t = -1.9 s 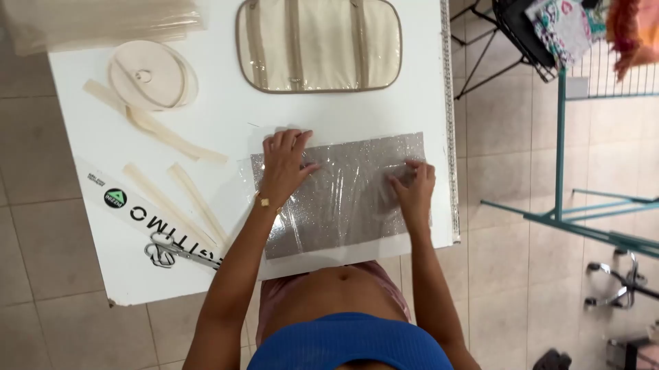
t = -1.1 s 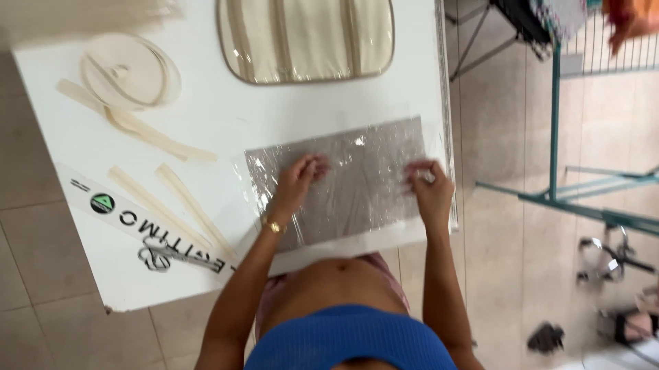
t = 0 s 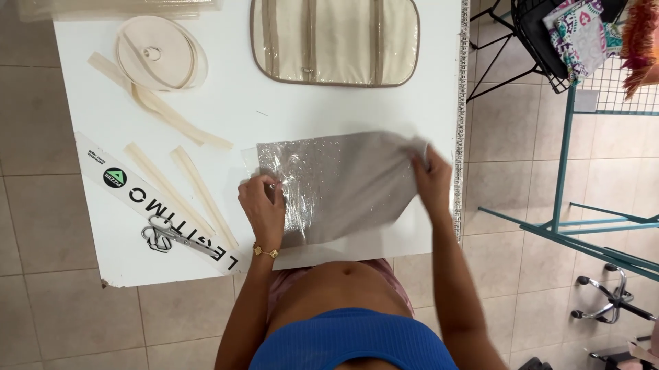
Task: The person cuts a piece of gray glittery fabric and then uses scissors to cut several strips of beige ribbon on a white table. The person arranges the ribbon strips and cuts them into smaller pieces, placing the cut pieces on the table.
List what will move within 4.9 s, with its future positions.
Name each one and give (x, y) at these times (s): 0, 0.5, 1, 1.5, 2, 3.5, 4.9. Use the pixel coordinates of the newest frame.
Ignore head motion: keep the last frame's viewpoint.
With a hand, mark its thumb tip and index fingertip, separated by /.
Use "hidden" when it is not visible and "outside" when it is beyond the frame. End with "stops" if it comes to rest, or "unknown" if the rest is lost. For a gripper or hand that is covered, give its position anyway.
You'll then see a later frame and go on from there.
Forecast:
gray glittery fabric: (345, 187) (389, 34) (354, 63) stops
clear plastic sheet: (283, 195) (285, 200) (275, 190) (283, 201) (284, 212) (284, 216) (262, 212)
stack of clear plastic sheets: (280, 200) (290, 195) (312, 189) (393, 183) stops
beige zipper strip: (205, 196) (205, 196) (205, 196) (205, 196) (205, 196) (215, 205) (251, 216)
left hand: (280, 185)/(274, 184) (276, 183)/(270, 168) (297, 184)/(288, 158) (304, 197)/(298, 173) (286, 180)/(291, 151) (200, 171)/(172, 172) (230, 196)/(237, 202)
right hand: (416, 153)/(417, 166) outside (295, 209)/(298, 175) (393, 181)/(383, 165) (299, 236)/(296, 206) (269, 229)/(252, 218) (247, 218)/(258, 213)

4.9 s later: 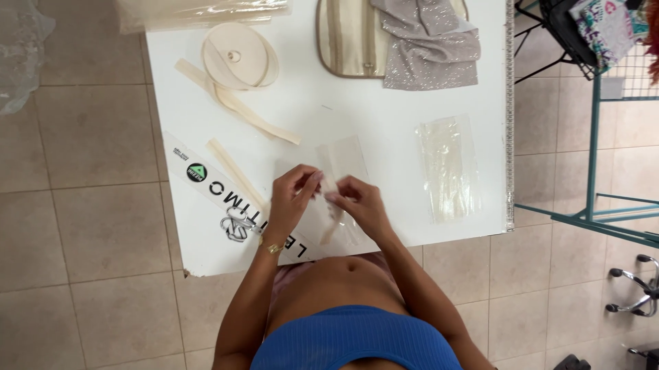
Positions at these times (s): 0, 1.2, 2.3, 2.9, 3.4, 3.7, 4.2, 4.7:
clear plastic sheet: (345, 190) (355, 192) (343, 185) (353, 188) (347, 187) (350, 200) (334, 206) (340, 206)
beige zipper strip: (332, 195) (371, 176) (351, 162) (354, 166) (337, 160) stops
left hand: (320, 173)/(324, 180) (334, 163)/(335, 161) (316, 149)/(315, 150) (304, 168)/(306, 171) (297, 173)/(292, 166) (310, 198)/(325, 180) (353, 232)/(356, 205) (275, 164)/(287, 148)
right hand: (328, 197)/(336, 193) (349, 153)/(347, 150) (373, 186)/(372, 179) (398, 178)/(398, 169) (392, 179)/(409, 159) (391, 193)/(402, 173) (341, 186)/(340, 164) (348, 199)/(345, 179)

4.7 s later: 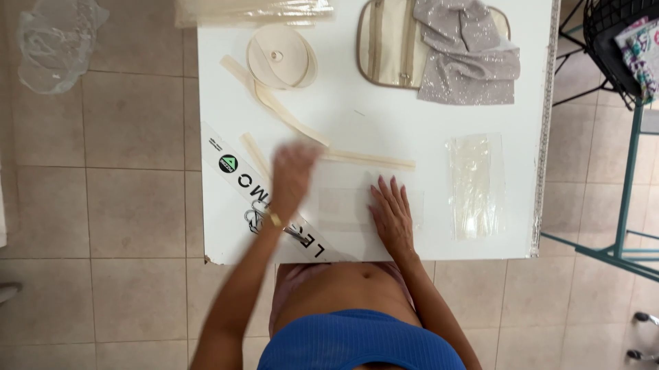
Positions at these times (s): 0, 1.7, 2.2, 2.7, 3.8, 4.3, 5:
beige zipper strip: (367, 160) (371, 156) (349, 145) (340, 146) (260, 133) stops
beige zipper strip: (257, 159) (257, 159) (257, 159) (257, 159) (265, 151) stops
beige zipper strip: (263, 92) (258, 101) (314, 130) (330, 132) (256, 108) stops
beige zipper strip: (293, 121) (354, 162) (340, 152) (330, 151) (264, 125) stops
roll of beige ribbon: (280, 57) (280, 57) (280, 57) (280, 57) (273, 60) (326, 83) (413, 120)
left hand: (302, 166)/(316, 151) (293, 134)/(301, 119) (341, 130)/(339, 128) (324, 171)/(333, 159) (298, 137)/(283, 106) (297, 138)/(285, 108) (358, 179)/(340, 126)
right hand: (370, 206)/(369, 187) (370, 180)/(364, 163) (363, 163)/(362, 146) (356, 179)/(351, 155) (286, 58)/(292, 60) unknown

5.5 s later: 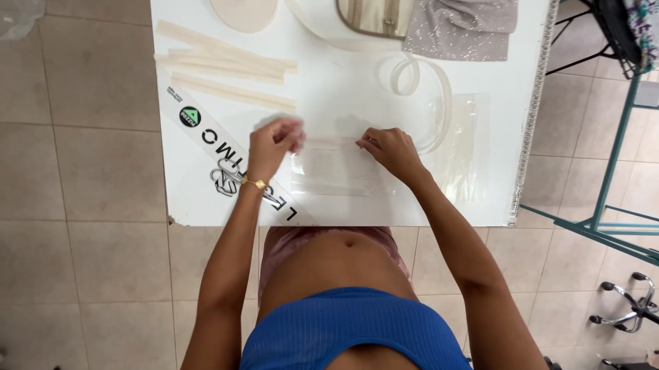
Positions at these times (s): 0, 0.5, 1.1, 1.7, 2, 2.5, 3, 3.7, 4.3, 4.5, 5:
roll of beige ribbon: (412, 72) (405, 68) (406, 70) (410, 89) stops
silver metal scissors: (237, 181) (237, 181) (237, 181) (237, 181) (237, 181) (246, 185) (253, 201) (376, 201) (394, 182) (392, 183) (379, 184)
left hand: (301, 131)/(304, 123) (349, 178)/(342, 146) unknown
right hand: (361, 146)/(367, 148) (349, 144)/(355, 150) (348, 144)/(352, 150) (408, 148)/(415, 149) (406, 148)/(418, 145) (410, 146)/(421, 134) (326, 197)/(317, 184) (366, 214)/(365, 212) (388, 194)/(375, 195) (384, 199)/(378, 184) (373, 213)/(373, 187)

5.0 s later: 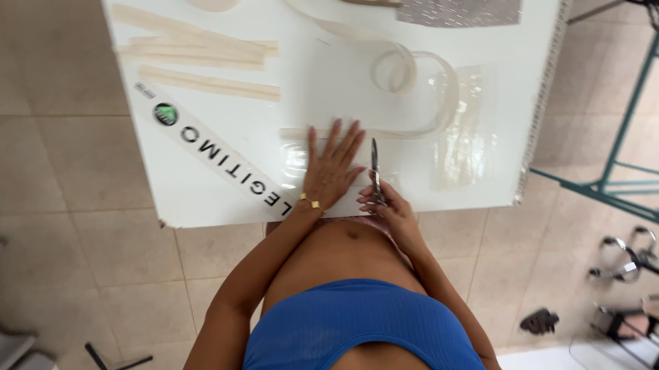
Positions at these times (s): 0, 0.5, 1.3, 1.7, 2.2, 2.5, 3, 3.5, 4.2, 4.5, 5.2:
silver metal scissors: (376, 179) (380, 179) (404, 173) stops
left hand: (367, 165)/(366, 130) (367, 163)/(367, 130) (367, 164)/(367, 131) (366, 164)/(366, 131) (370, 166)/(367, 131) (393, 171)/(394, 135) stops
right hand: (371, 207)/(370, 179) (371, 197)/(379, 175) (393, 188)/(401, 170) (392, 185)/(400, 168) (391, 186)/(400, 170) (391, 187)/(401, 170) (391, 186)/(401, 170) (392, 189)/(401, 173) (389, 189)/(393, 182) (386, 182)/(390, 180) (385, 179)/(389, 182)

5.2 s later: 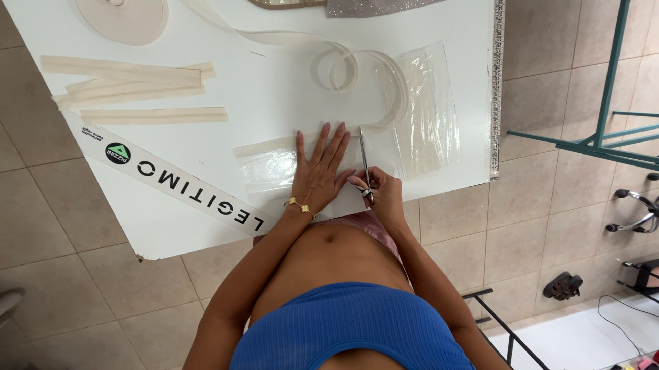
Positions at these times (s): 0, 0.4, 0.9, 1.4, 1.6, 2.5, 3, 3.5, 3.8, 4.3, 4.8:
roll of beige ribbon: (343, 67) (343, 67) (343, 67) (343, 67) (344, 60) (324, 54) (314, 67) stops
silver metal scissors: (366, 169) (365, 164) (364, 163) (394, 134) (391, 108) (383, 96) (374, 100) (378, 101) stops
left hand: (356, 168)/(351, 132) (355, 168)/(351, 133) (354, 167)/(350, 132) (354, 167)/(350, 133) (357, 170)/(351, 134) (233, 137)/(236, 134) (275, 150)/(267, 129) (312, 159)/(293, 127) (313, 161)/(295, 129) (311, 160)/(294, 130) (321, 165)/(307, 133)
right hand: (350, 179)/(356, 181) (346, 176)/(354, 179) (346, 173)/(356, 177) (383, 144)/(386, 136) (386, 127)/(390, 119) (373, 114)/(386, 104) (371, 115)/(380, 107) (375, 115)/(383, 109) stops

